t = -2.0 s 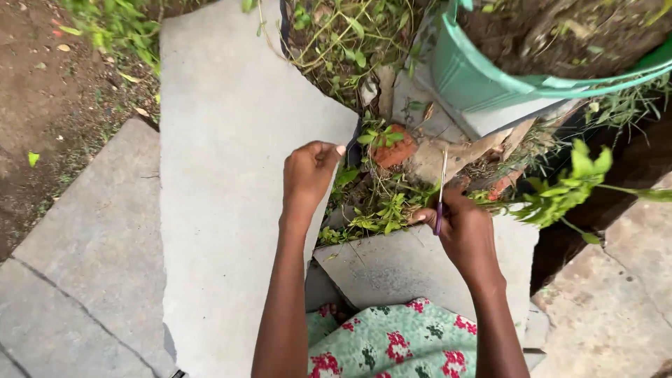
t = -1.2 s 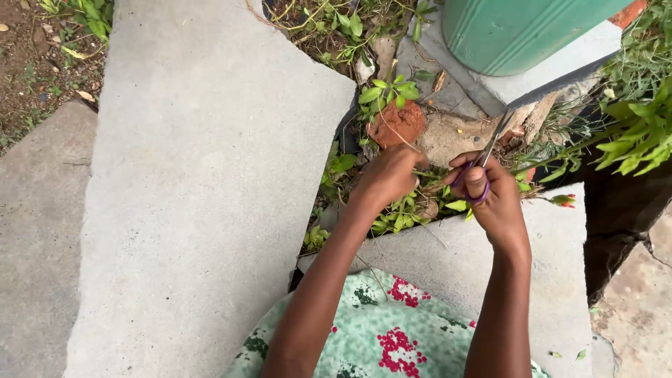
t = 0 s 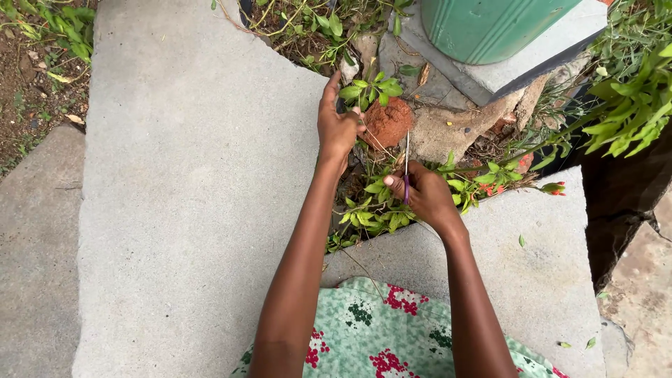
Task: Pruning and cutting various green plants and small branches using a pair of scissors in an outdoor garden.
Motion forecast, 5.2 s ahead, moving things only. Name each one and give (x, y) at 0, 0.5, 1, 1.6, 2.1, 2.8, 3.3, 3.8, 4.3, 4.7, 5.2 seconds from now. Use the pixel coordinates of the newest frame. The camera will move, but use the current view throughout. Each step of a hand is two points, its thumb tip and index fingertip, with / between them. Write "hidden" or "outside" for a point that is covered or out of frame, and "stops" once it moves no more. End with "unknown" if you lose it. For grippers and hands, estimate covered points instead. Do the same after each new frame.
purple-handled scissors: (406, 173) (403, 164) (363, 167) (365, 160) (360, 157) (364, 145) (364, 147) (364, 142) (382, 155) (388, 156) (406, 155)
thin dry stem with root clump: (378, 142) hidden hidden hidden hidden hidden hidden hidden hidden hidden (358, 142)
left hand: (352, 102)/(340, 77) (349, 121)/(353, 117) (348, 139)/(349, 124) (357, 107)/(351, 85) (348, 118)/(348, 109) (350, 118)/(348, 115) (346, 117)/(347, 113) (346, 117)/(346, 112) (332, 122)/(336, 99) (368, 117)/(376, 86) (351, 137)/(355, 119)
right hand: (384, 180)/(400, 184) (380, 174)/(389, 175) (344, 174)/(356, 182) (351, 167)/(354, 172) (347, 159)/(351, 169) (346, 155)/(357, 152) (348, 163)/(360, 157) (348, 154)/(356, 154) (367, 162)/(372, 161) (375, 164)/(378, 168) (394, 156)/(394, 168)

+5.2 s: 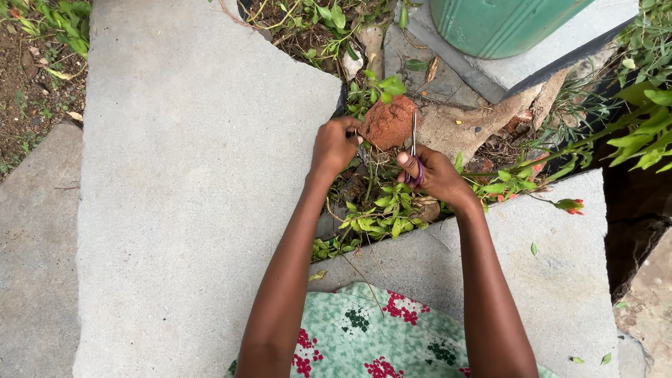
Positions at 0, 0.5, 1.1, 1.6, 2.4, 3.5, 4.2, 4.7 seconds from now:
purple-handled scissors: (414, 155) (415, 167) (421, 169) (434, 163) (445, 159) (416, 206) (394, 209) (392, 209)
thin dry stem with root clump: (363, 142) (362, 139) (372, 130) (271, 80) (313, 71) hidden hidden hidden
left hand: (356, 138)/(360, 118) (355, 129)/(352, 121) (368, 125)/(372, 126) (225, 76)/(228, 79) (268, 78)/(270, 83) (399, 158)/(388, 162) (397, 162)/(383, 165) (397, 150)/(394, 146)
right hand: (400, 156)/(402, 169) (402, 168)/(402, 180) (408, 169)/(407, 181) (420, 166)/(417, 175) (430, 160)/(425, 168) (400, 212)/(408, 219) (406, 195)/(378, 217) (405, 196)/(377, 215)

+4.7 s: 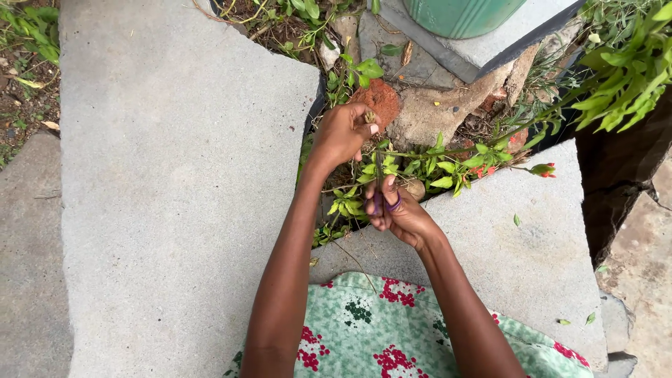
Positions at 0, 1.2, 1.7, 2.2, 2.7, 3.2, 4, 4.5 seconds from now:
purple-handled scissors: (381, 189) (382, 202) (379, 200) (426, 208) (428, 220) (398, 226) (391, 221) (414, 223)
left hand: (377, 128)/(375, 125) (391, 146)/(388, 139) (376, 129)/(377, 121) (372, 126)/(389, 99) (394, 182)/(399, 190) (408, 180)/(409, 182) (418, 177)/(415, 175) (414, 160)/(419, 145)
right hand: (391, 174)/(367, 196) (404, 187)/(371, 212) (382, 185)/(369, 205) (424, 226)/(410, 221) (419, 235)/(424, 243) (378, 224)/(406, 231) (375, 212)/(399, 216) (400, 234)/(410, 238)

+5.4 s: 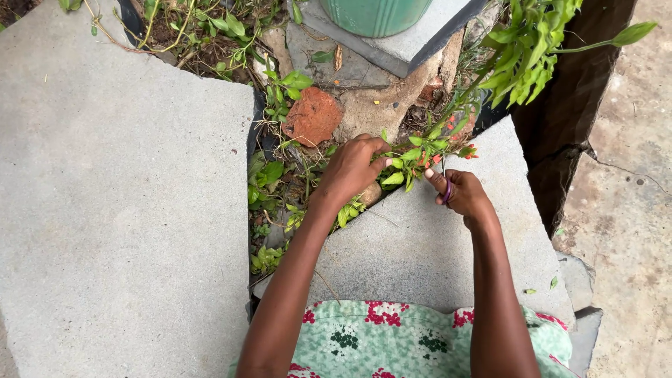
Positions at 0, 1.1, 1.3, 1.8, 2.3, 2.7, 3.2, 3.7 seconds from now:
purple-handled scissors: (445, 182) (439, 191) (436, 189) (450, 182) (444, 189) (443, 190) (457, 185) (465, 190)
left hand: (388, 164)/(386, 154) (387, 166)/(384, 158) (389, 167)/(386, 159) (384, 166)/(382, 156) (386, 163)/(385, 153) (386, 167)/(385, 156) (387, 168)/(385, 157) (411, 178)/(414, 160)
right hand: (426, 171)/(441, 194) (419, 186)/(437, 210) (419, 184)/(430, 207) (430, 177)/(443, 203) (428, 176)/(435, 209) (426, 183)/(441, 211) (440, 175)/(446, 197) (432, 188)/(453, 192)

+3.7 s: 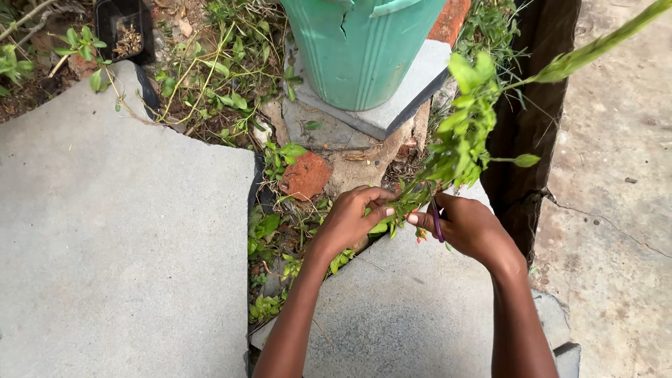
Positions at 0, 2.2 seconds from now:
purple-handled scissors: (436, 215) outside
left hand: (391, 213)/(391, 199) outside
right hand: (408, 217)/(428, 220) outside

